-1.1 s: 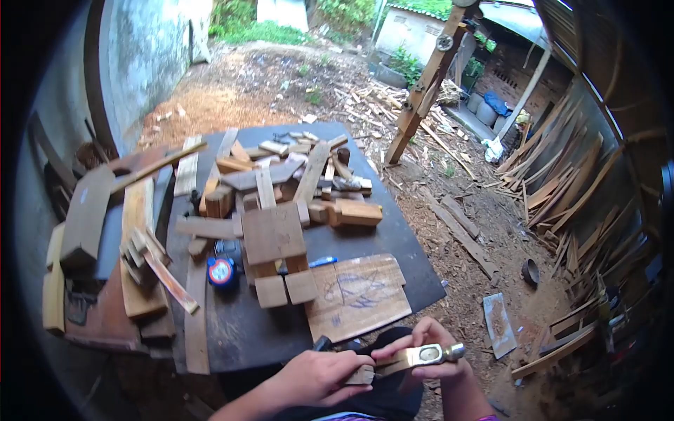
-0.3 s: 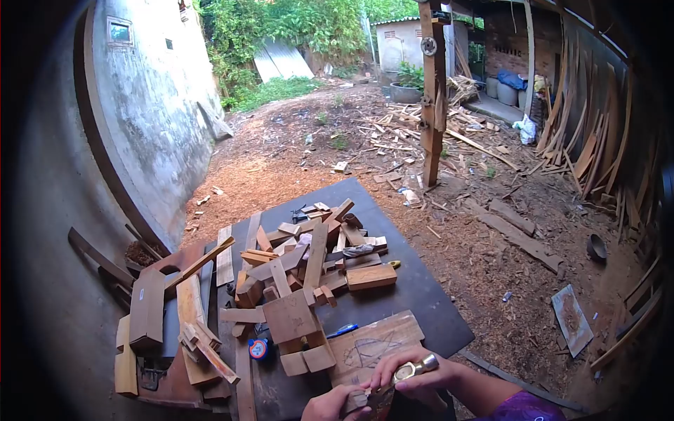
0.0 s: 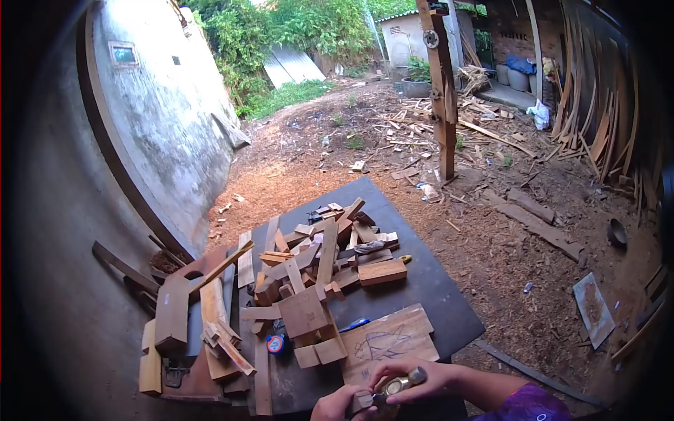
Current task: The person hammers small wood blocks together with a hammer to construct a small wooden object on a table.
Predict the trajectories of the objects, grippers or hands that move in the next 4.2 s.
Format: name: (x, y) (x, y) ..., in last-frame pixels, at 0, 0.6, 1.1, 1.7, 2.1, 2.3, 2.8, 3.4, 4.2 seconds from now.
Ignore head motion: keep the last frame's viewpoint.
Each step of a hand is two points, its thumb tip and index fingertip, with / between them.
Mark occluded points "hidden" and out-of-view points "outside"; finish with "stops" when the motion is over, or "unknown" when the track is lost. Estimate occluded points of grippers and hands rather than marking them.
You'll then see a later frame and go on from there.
claw hammer with wooden handle: (397, 386) outside outside outside (392, 360) (414, 341) (427, 331) (402, 333) (431, 344)
small wood block with a bent nail: (361, 401) outside outside outside (336, 392) (357, 368) (372, 344) (371, 345) (371, 355)
left hand: (377, 405)/(370, 392) outside outside outside (360, 387)/(354, 383) (381, 363)/(375, 360) (389, 346)/(380, 328) (387, 352)/(384, 338) (388, 359)/(385, 343)
right hand: (390, 402)/(369, 384) outside outside outside/(399, 417) (381, 381)/(375, 366) (399, 358)/(397, 346) (418, 351)/(423, 324) (410, 350)/(400, 320) (427, 358)/(445, 321)

